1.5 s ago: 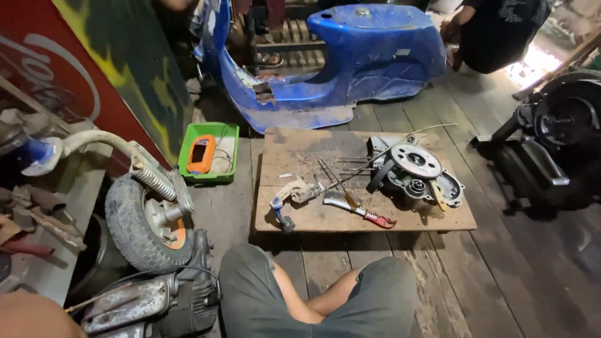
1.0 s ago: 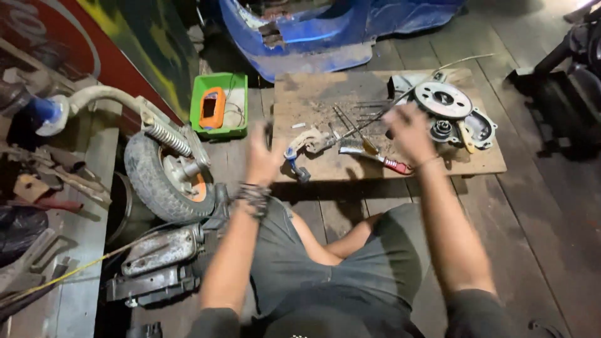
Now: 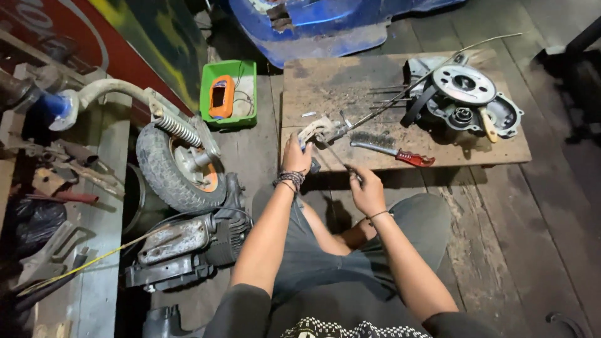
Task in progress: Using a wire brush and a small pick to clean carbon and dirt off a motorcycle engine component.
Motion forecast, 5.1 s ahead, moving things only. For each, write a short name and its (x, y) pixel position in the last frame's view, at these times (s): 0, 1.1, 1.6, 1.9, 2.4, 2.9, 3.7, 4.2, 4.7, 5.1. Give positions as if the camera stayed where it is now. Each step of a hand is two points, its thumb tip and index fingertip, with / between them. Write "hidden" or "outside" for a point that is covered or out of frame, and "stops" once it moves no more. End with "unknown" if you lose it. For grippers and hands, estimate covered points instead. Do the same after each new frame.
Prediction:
dirty metal pedal assembly with cable: (320, 128) (315, 133) (314, 134) (318, 129) (317, 133) (319, 129) (329, 123) (326, 122) (323, 120) (326, 115)
thin metal pick with brown handle: (343, 163) (329, 166) (324, 164) (328, 161) (330, 166) (333, 162) (345, 144) (342, 143) (340, 149) (342, 143)
left hand: (310, 144)/(298, 135) (311, 146)/(298, 135) (313, 145)/(301, 135) (312, 143)/(300, 133) (312, 142)/(297, 133) (313, 143)/(301, 132) (314, 137)/(305, 124) (316, 134)/(305, 122) (317, 132)/(306, 121) (313, 128)/(303, 117)
right hand: (353, 180)/(348, 170) (343, 174)/(341, 163) (345, 172)/(340, 162) (344, 174)/(336, 161) (344, 175)/(340, 165) (349, 175)/(343, 162) (362, 167)/(354, 155) (361, 168)/(353, 152) (356, 170)/(348, 155) (355, 162)/(347, 148)

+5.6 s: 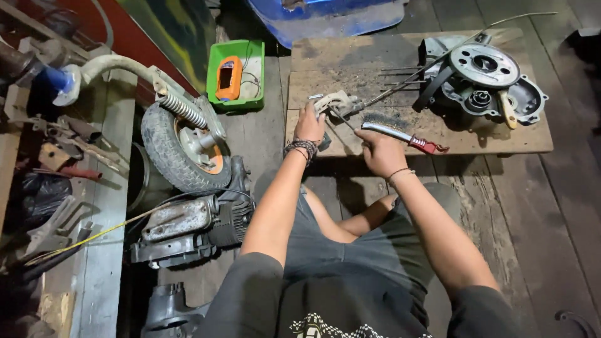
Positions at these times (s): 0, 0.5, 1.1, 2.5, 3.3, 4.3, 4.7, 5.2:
thin metal pick with brown handle: (350, 126) (356, 127) (335, 135) (354, 131) (345, 133) (341, 134) (356, 125) (352, 129)
right hand: (369, 148)/(359, 134) (371, 145)/(363, 133) (336, 156)/(335, 139) (353, 146)/(349, 132) (348, 154)/(347, 137) (346, 150)/(348, 137) (365, 147)/(359, 129) (363, 144)/(359, 134)

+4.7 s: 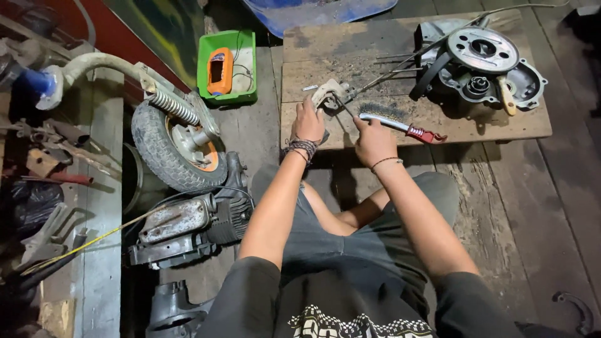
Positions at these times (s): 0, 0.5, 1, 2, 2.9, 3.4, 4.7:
thin metal pick with brown handle: (351, 115) (347, 119) (356, 119) (349, 120) (347, 118) (344, 125) (352, 127)
right hand: (361, 136)/(354, 119) (359, 134)/(354, 123) (366, 134)/(362, 122) (354, 142)/(349, 129) (356, 138)/(352, 127) (353, 142)/(352, 130) (355, 143)/(355, 131)

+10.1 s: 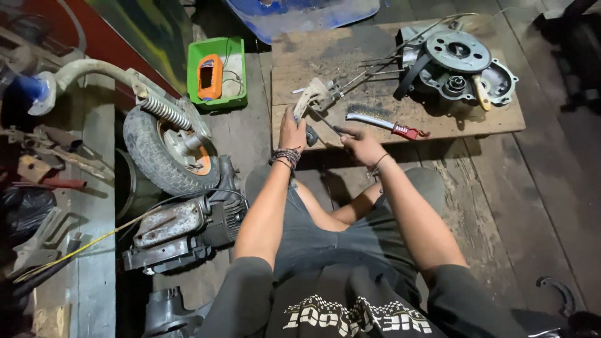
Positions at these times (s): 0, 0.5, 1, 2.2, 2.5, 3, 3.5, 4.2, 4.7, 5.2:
thin metal pick with brown handle: (332, 128) (328, 126) (325, 134) (331, 131) (333, 129) (335, 122) (335, 119) (340, 109) (338, 116) (348, 111)
right hand: (342, 137)/(339, 128) (336, 141)/(333, 129) (329, 151)/(327, 136) (339, 140)/(336, 129) (343, 144)/(339, 134) (347, 135)/(342, 125) (348, 131)/(339, 121) (356, 117)/(348, 114) (353, 132)/(346, 120) (364, 128)/(358, 116)

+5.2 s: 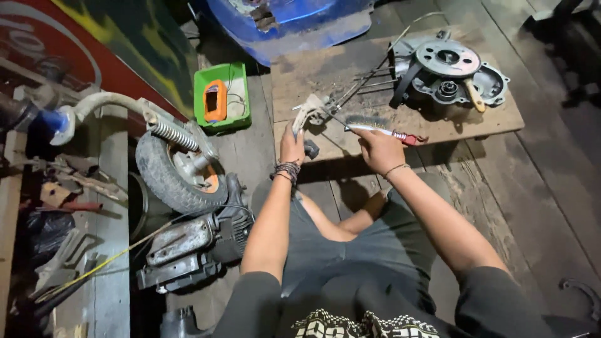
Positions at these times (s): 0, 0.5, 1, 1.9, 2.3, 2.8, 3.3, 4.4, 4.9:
thin metal pick with brown handle: (345, 125) (338, 125) (336, 131) (339, 140) (332, 153) (328, 153) (327, 150) (318, 147) (337, 156)
right hand: (361, 140)/(354, 129) (353, 138)/(346, 128) (343, 139)/(340, 133) (347, 155)/(343, 144) (343, 162)/(338, 152) (337, 162)/(335, 154) (340, 161)/(336, 152) (323, 166)/(324, 154) (342, 169)/(341, 157)

